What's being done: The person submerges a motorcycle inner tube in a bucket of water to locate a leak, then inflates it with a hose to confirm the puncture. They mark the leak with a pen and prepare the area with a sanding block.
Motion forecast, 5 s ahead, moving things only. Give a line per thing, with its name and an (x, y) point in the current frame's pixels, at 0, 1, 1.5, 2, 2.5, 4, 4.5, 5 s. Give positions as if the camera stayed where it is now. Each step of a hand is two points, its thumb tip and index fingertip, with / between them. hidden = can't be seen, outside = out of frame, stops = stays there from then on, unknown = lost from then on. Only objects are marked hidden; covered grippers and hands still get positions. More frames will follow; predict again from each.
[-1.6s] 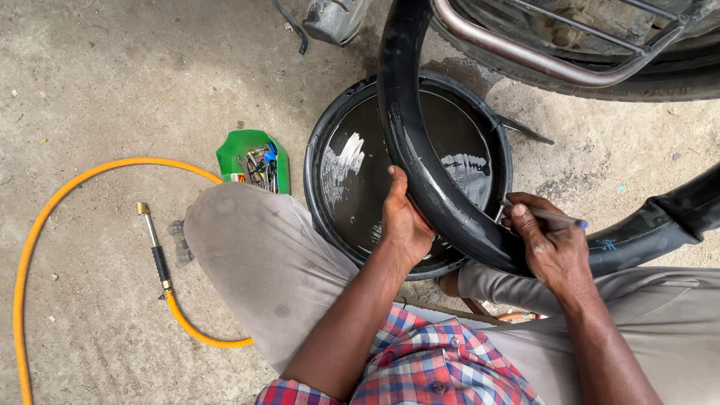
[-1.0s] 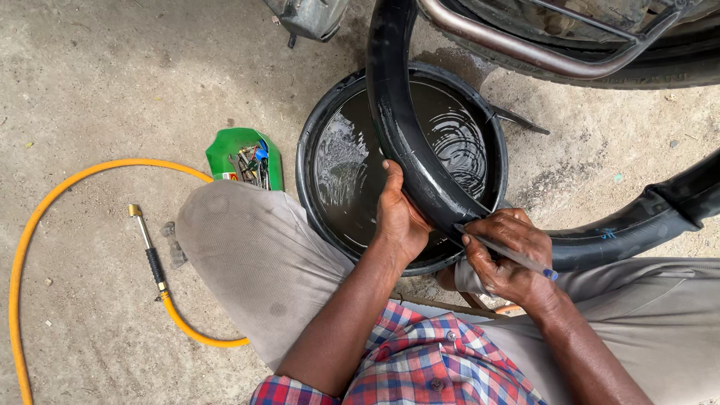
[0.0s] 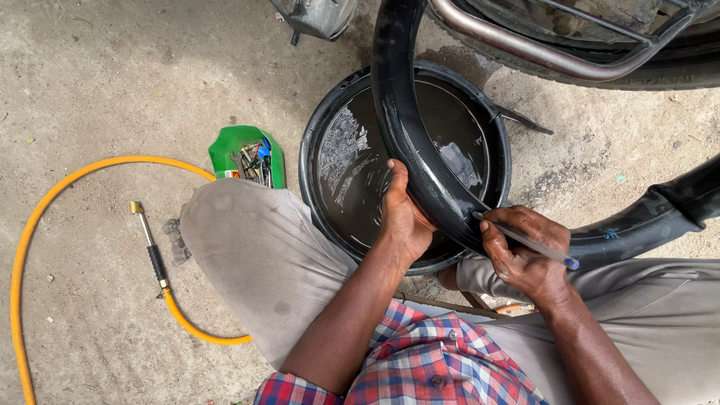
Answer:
black rubber inner tube: (459, 214) (459, 215) (460, 216) (463, 218) (460, 216) (467, 221) (466, 227) (462, 224)
ballpoint pen with blue end: (526, 241) (533, 229) (533, 231) (537, 232) (531, 233) (539, 268) (536, 218) (505, 220)
left hand: (391, 166)/(428, 164) (390, 167)/(431, 168) (392, 166)/(432, 166) (394, 168)/(435, 168) (394, 166)/(435, 168) (398, 168)/(445, 168) (382, 168)/(430, 163) (380, 157)/(416, 153)
right hand: (483, 223)/(485, 218) (489, 216)/(490, 208) (488, 217)/(490, 210) (492, 218)/(494, 210) (489, 217)/(492, 213) (485, 240)/(491, 238) (507, 202)/(505, 197) (498, 204)/(499, 202)

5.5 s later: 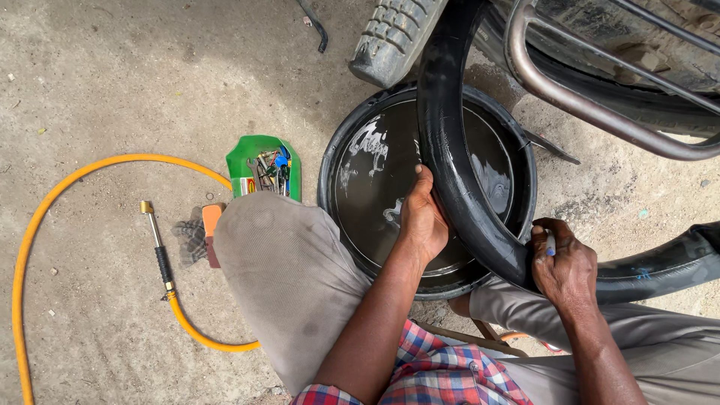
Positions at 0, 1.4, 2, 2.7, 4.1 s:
ballpoint pen with blue end: (550, 242) (573, 176) (485, 155) (523, 147) (547, 153)
left hand: (417, 166)/(449, 163) (423, 167)/(437, 157) (421, 168)/(435, 152) (422, 168)/(436, 157) (419, 168)/(436, 158)
right hand: (539, 226)/(537, 224) (527, 165)/(522, 161) (445, 155)/(449, 150) (483, 145)/(482, 141) (511, 153)/(511, 146)

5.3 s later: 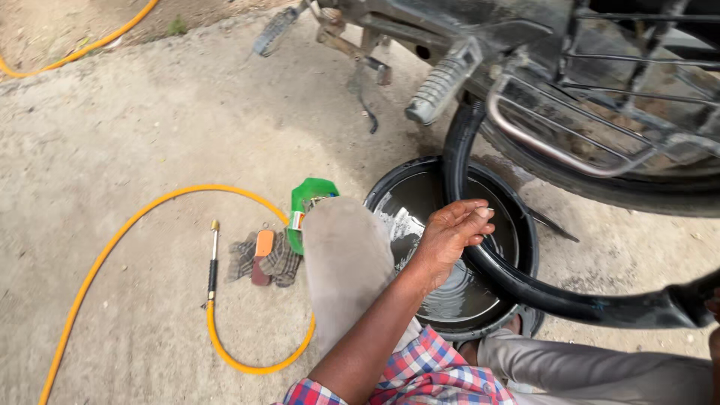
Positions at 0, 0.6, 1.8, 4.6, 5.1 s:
black rubber inner tube: (518, 287) (492, 257) (515, 276) (444, 289) (496, 292)
green plastic tool container: (308, 208) (308, 208) (308, 208) hidden (193, 204)
grey checked rag: (264, 259) (264, 259) (250, 280) hidden (197, 203)
orange sanding block: (264, 243) (264, 243) (272, 266) hidden (179, 180)
left hand: (475, 212)/(479, 204) (269, 296)/(258, 292) (270, 291)/(248, 282) unknown
right hand: (690, 269)/(689, 264) (522, 268)/(532, 268) (521, 292)/(545, 287) (530, 320)/(536, 297) (617, 285)/(628, 272)

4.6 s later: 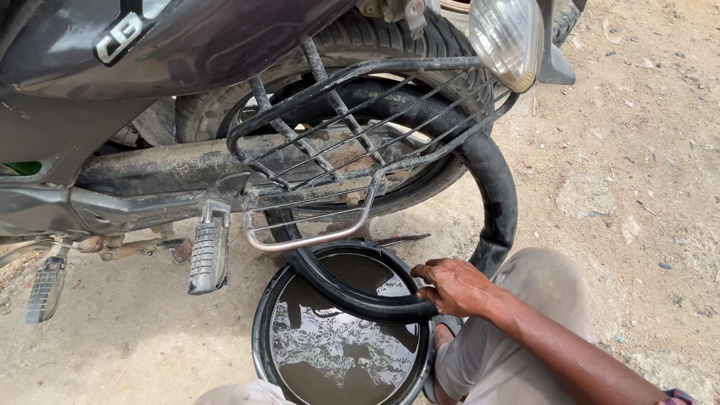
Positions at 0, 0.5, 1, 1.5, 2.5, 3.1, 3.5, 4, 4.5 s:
black rubber inner tube: (377, 308) (411, 275) stops
orange sanding block: hidden outside outside outside outside outside outside outside (326, 399)
red pressure gauge with orange hose: hidden hidden hidden outside outside outside outside outside (544, 284)
right hand: (421, 295)/(413, 273) (445, 222)/(446, 207) (382, 243)/(382, 232) (384, 310)/(376, 303) (506, 299)/(498, 310) outside outside outside (544, 345)/(547, 342)

